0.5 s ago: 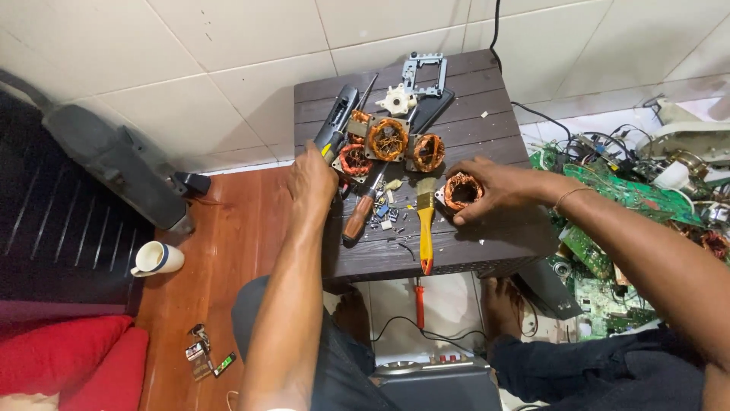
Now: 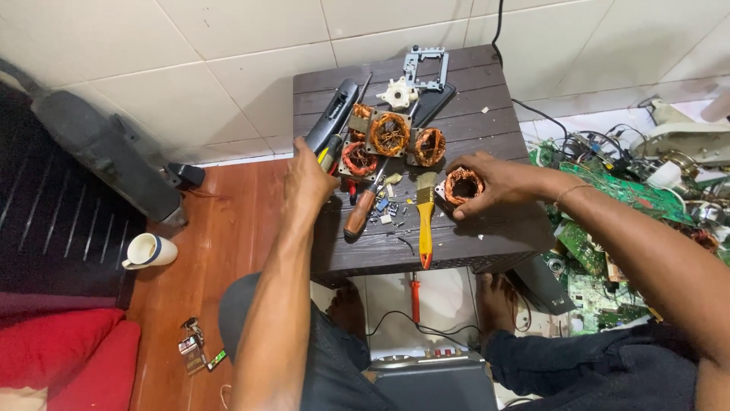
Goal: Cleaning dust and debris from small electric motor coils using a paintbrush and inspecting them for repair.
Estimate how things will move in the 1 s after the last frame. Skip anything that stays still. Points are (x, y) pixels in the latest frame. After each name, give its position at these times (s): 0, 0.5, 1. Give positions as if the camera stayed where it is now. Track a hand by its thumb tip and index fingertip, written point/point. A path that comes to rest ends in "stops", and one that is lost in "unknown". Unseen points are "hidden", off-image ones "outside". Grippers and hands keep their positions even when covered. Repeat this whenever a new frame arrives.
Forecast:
pliers with colored handles: (328, 155) (321, 171) (318, 173)
left hand: (334, 187)/(301, 145) (324, 186)/(288, 131) (314, 185)/(312, 184)

